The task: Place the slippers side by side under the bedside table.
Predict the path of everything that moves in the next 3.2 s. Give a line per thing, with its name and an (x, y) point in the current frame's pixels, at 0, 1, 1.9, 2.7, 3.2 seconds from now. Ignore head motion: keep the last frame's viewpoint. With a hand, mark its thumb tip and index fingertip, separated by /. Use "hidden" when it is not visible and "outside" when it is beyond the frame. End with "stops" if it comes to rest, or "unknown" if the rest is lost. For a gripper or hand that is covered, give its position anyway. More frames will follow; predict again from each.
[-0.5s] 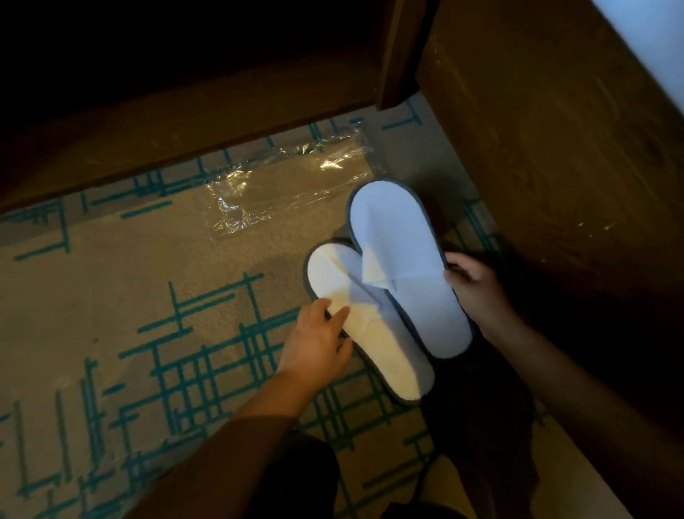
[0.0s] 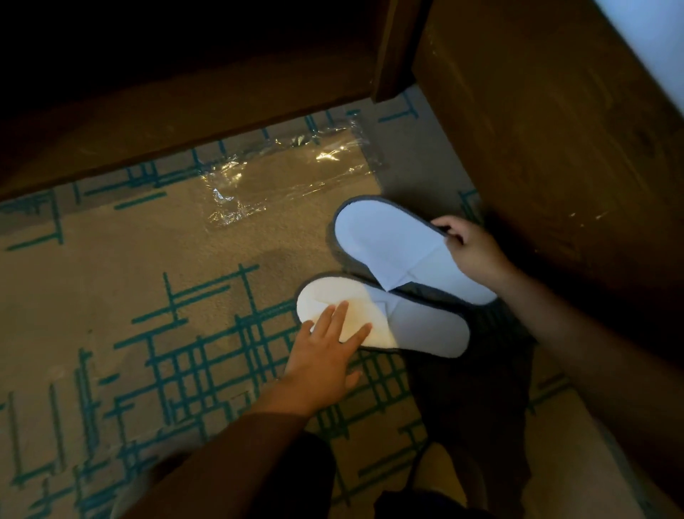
white slipper with gray trim: (415, 253) (365, 257) (364, 248) (376, 218) (380, 212)
white slipper with gray trim: (383, 319) (397, 320) (403, 308) (399, 280) (404, 271)
left hand: (361, 368)/(370, 318) (355, 347)/(348, 280) (361, 367)/(357, 294) (347, 324)/(356, 258) (350, 314)/(360, 251)
right hand: (445, 235)/(429, 223) (407, 334)/(392, 296) (371, 325)/(376, 267) (366, 286)/(379, 234) (372, 277)/(384, 226)

